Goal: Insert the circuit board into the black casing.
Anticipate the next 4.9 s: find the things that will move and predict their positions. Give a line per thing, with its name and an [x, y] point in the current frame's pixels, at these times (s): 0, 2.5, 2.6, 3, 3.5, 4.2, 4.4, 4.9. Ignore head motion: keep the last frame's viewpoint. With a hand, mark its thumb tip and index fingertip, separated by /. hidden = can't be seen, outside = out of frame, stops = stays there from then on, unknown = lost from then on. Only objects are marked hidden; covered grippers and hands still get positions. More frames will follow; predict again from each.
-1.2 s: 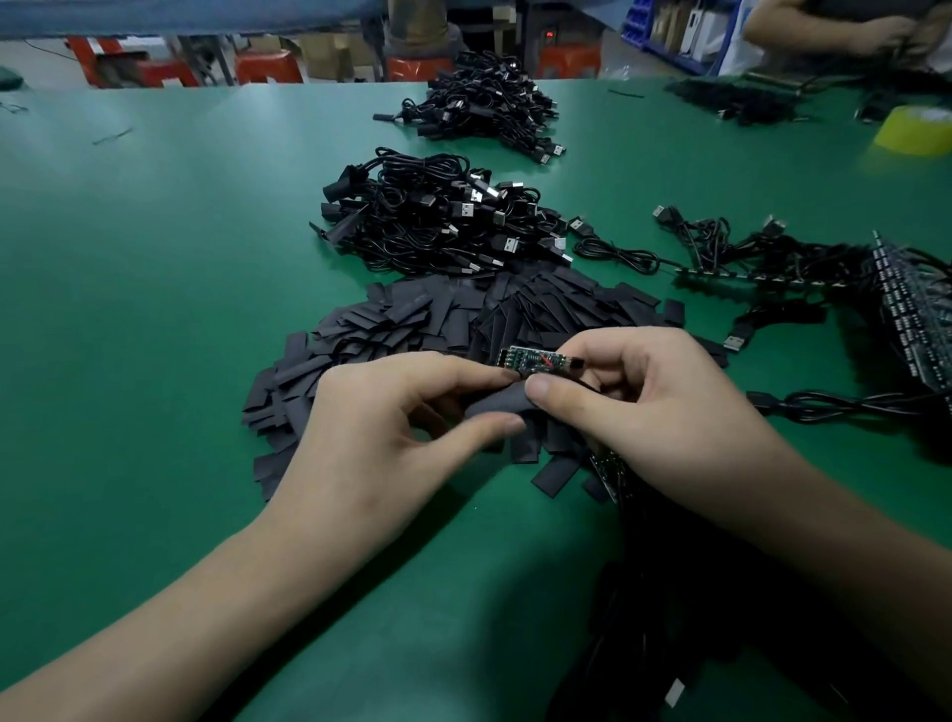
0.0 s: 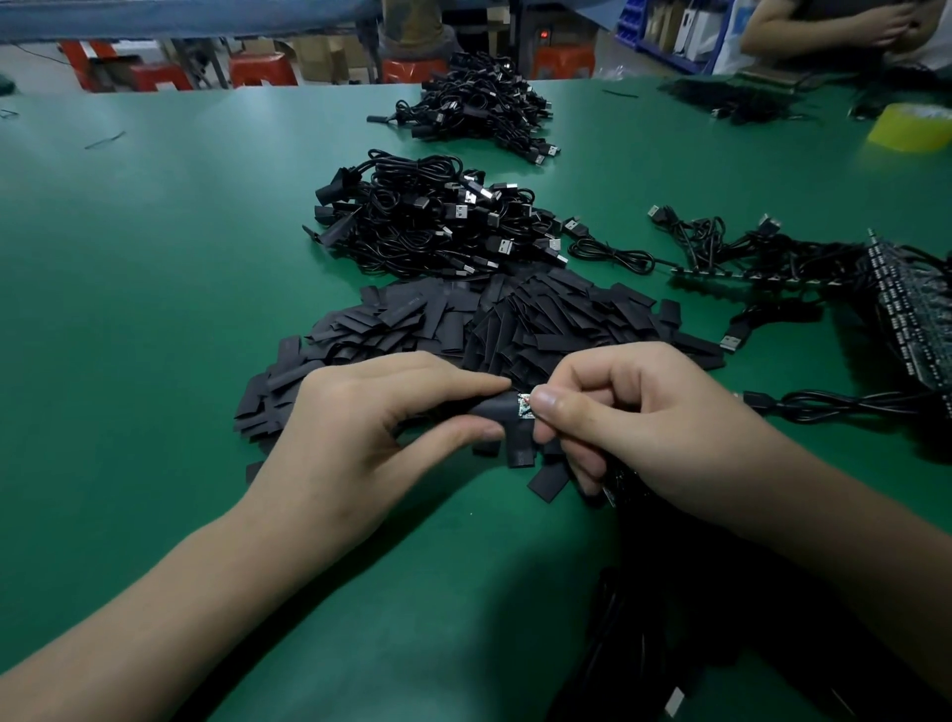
small circuit board with USB cable: [527, 405] [529, 401] [530, 400] [530, 399] [529, 410] [527, 411] [528, 416] [529, 425]
right hand: [533, 387]/[545, 440] [530, 410]/[536, 426] [535, 404]/[541, 415] [540, 406]/[530, 388] [535, 412]/[528, 400] [532, 411]/[523, 394] [532, 412]/[523, 398] [533, 418]/[528, 409]

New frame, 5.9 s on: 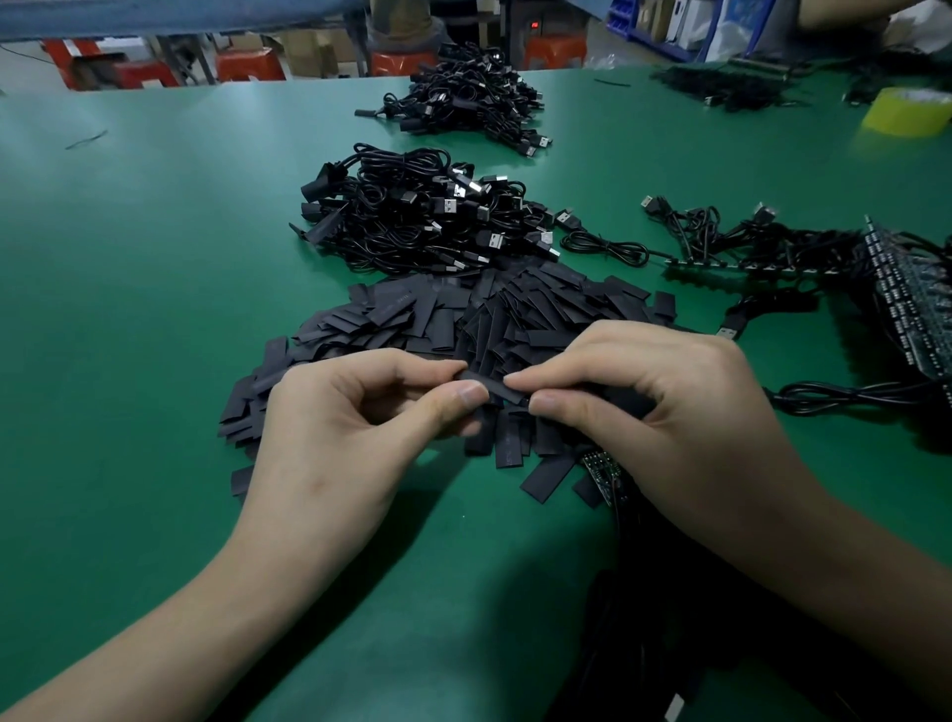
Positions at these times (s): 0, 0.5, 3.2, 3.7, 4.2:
small circuit board with USB cable: [522, 400] [533, 368] [524, 398] [518, 372] [503, 390]
black sleeve casing: [495, 389] [502, 369] hidden [484, 367] [482, 375]
left hand: [476, 394]/[470, 373] [469, 373]/[468, 366] unknown
right hand: [534, 394]/[517, 378] [538, 373]/[519, 369] [529, 394]/[508, 394] [536, 373]/[520, 374] [522, 394]/[512, 385]

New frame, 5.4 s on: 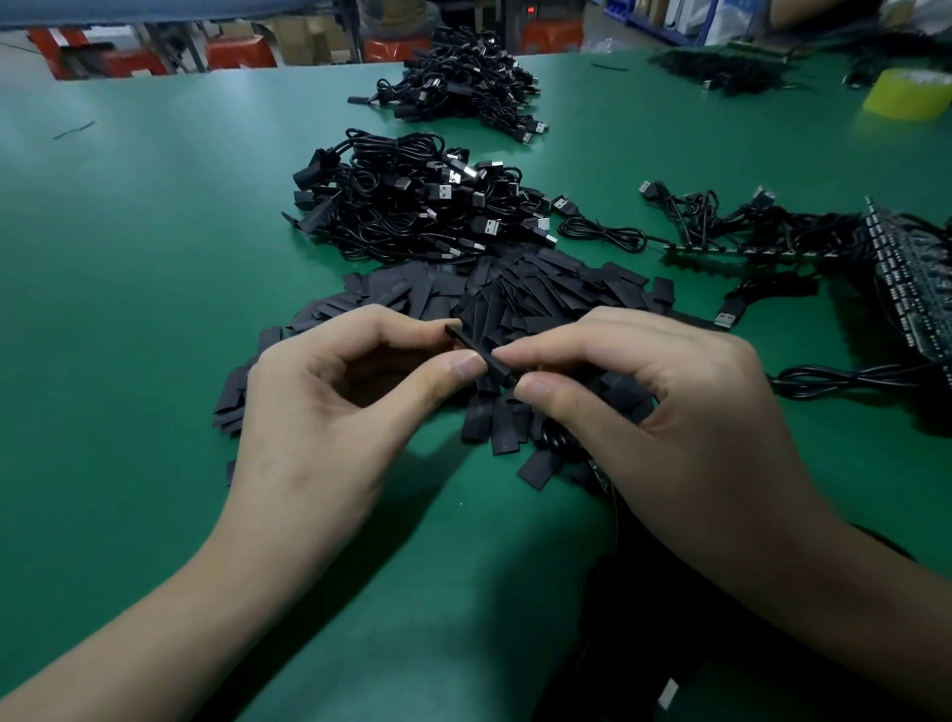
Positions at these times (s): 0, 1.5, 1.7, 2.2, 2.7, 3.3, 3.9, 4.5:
small circuit board with USB cable: [510, 378] [513, 383] [506, 397] [498, 405] [500, 413] [490, 427] [505, 411] [513, 397]
black sleeve casing: [480, 351] [480, 355] [481, 359] [480, 370] [484, 379] [476, 398] [486, 384] [485, 370]
left hand: [471, 364]/[465, 342] [493, 399]/[470, 325] [494, 394]/[472, 317] [485, 413]/[474, 335] [491, 411]/[484, 350] [484, 438]/[466, 393] [507, 437]/[485, 358] [509, 410]/[478, 345]
right hand: [527, 370]/[509, 351] [530, 402]/[512, 370] [512, 404]/[501, 396] [508, 408]/[512, 407] [506, 413]/[512, 417] [503, 425]/[500, 436] [514, 408]/[514, 410] [519, 401]/[517, 405]

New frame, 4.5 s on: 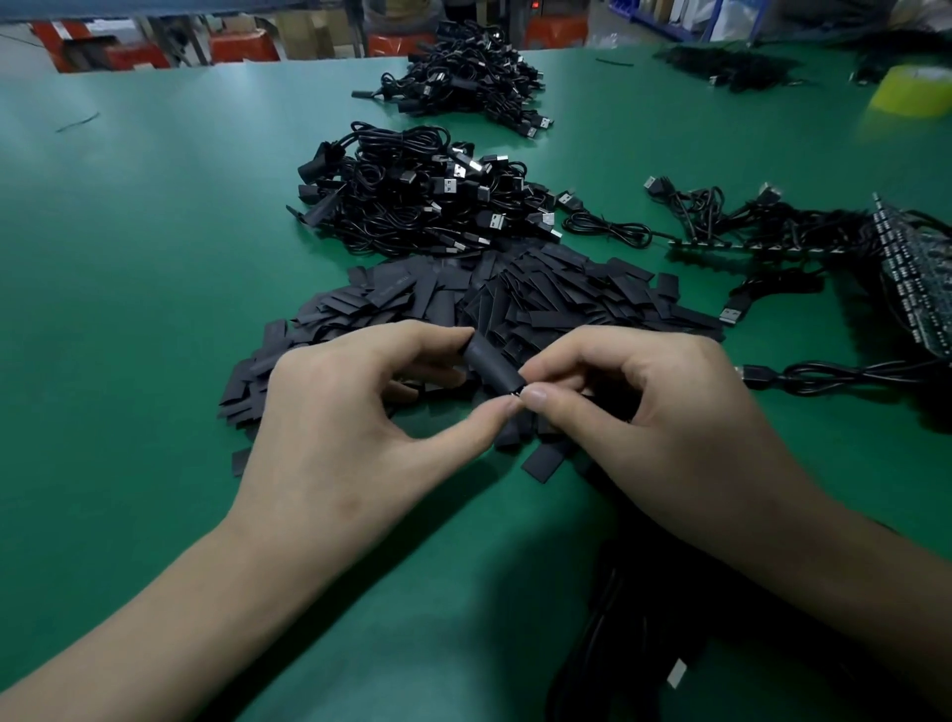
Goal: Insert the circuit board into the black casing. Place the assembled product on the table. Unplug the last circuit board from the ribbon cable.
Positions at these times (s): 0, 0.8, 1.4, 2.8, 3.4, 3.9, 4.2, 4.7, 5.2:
small circuit board with USB cable: [519, 390] [460, 333] [434, 86] hidden hidden hidden hidden hidden hidden
black sleeve casing: [491, 363] [425, 301] [400, 77] hidden hidden hidden hidden hidden hidden
small circuit board with USB cable: hidden hidden [595, 448] [616, 458] [546, 426] [514, 391] [494, 348] [672, 25] [536, 340]
strip of joined circuit boards with cables: hidden hidden [648, 431] [650, 441] [615, 410] [680, 406] [668, 440] [668, 440] hidden
left hand: [515, 402]/[485, 338] [454, 337]/[414, 279] [501, 392]/[494, 326] [536, 419]/[540, 398] [556, 441]/[537, 475] [531, 393]/[526, 428] [503, 365]/[484, 382] [531, 426]/[486, 383] [464, 403]/[469, 383]
right hand: [525, 394]/[522, 398] [518, 411]/[502, 352] [449, 102]/[439, 69] [600, 440]/[614, 420] [556, 419]/[567, 424] [630, 428]/[641, 432] [548, 383]/[525, 375] [692, 99]/[662, 193] [522, 367]/[546, 385]

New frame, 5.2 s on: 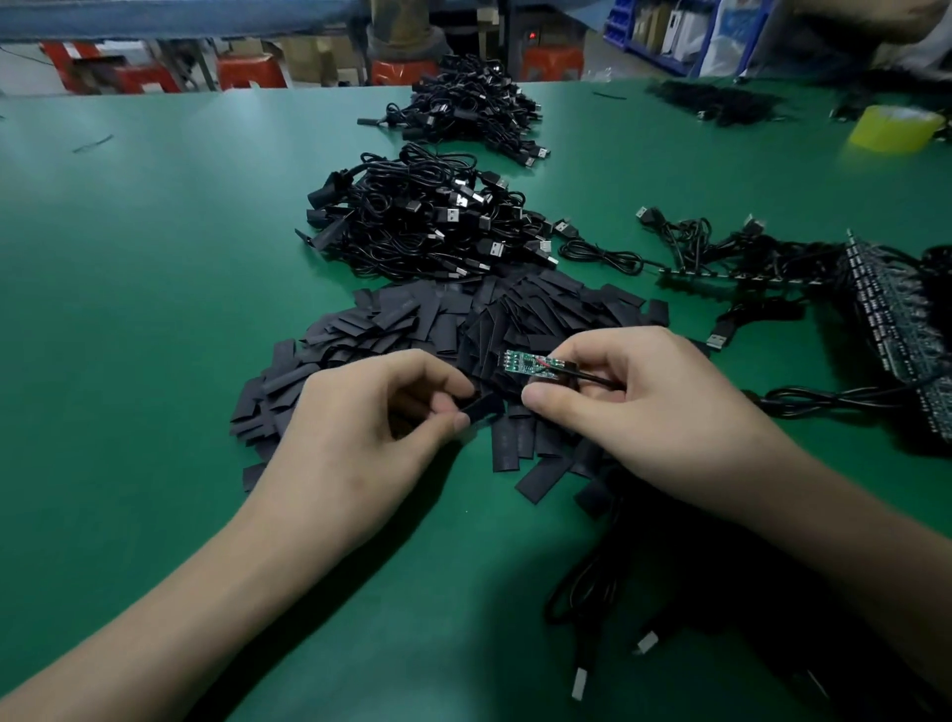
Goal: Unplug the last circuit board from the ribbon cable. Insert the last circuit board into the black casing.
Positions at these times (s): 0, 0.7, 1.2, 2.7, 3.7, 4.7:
small circuit board with USB cable: [534, 365] [531, 365] [533, 370] [532, 401] [516, 399] [522, 400]
black sleeve casing: [479, 406] [492, 395] [500, 404] [498, 413] [474, 400] [479, 402]
left hand: [465, 422]/[470, 403] [503, 410]/[495, 367] [513, 414]/[502, 376] [510, 423]/[506, 382] [500, 410]/[504, 379] [508, 410]/[511, 376]
right hand: [520, 390]/[543, 406] [523, 378]/[511, 403] [527, 400]/[514, 410] [533, 384]/[536, 453] [541, 391]/[530, 391] [525, 403]/[525, 397]

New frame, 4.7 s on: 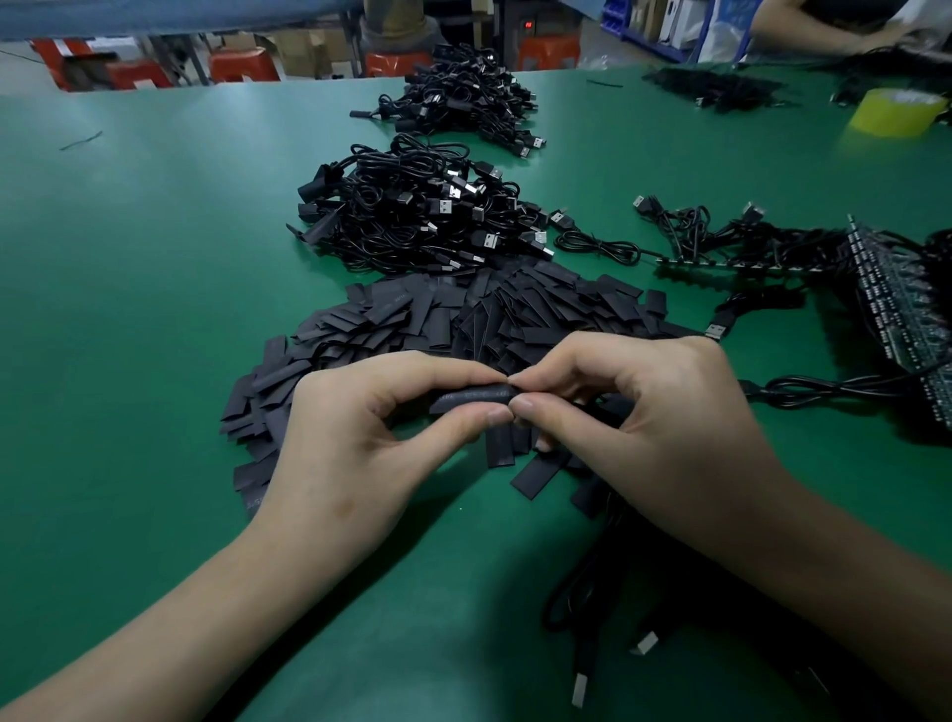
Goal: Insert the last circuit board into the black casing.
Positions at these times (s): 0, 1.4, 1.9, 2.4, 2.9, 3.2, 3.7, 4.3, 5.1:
small circuit board with USB cable: [515, 395] [527, 364] [508, 382] [508, 394] [498, 402] [497, 403] [522, 377] [515, 376] [437, 104]
black sleeve casing: [472, 397] [488, 352] [484, 351] [489, 362] [484, 373] [480, 373] [489, 360] [488, 355] [408, 103]
left hand: [500, 405]/[504, 370] [448, 359]/[452, 348] [486, 374]/[460, 328] [493, 395]/[476, 329] [489, 394]/[484, 346] [456, 351]/[462, 328] [460, 370]/[464, 334] [494, 388]/[470, 330] [507, 378]/[503, 404]
right hand: [518, 397]/[518, 392] [534, 368]/[536, 354] [516, 387]/[519, 411] [514, 396]/[523, 414] [509, 406]/[516, 416] [510, 400]/[518, 417] [535, 375]/[512, 368] [526, 373]/[519, 379] [435, 107]/[423, 91]

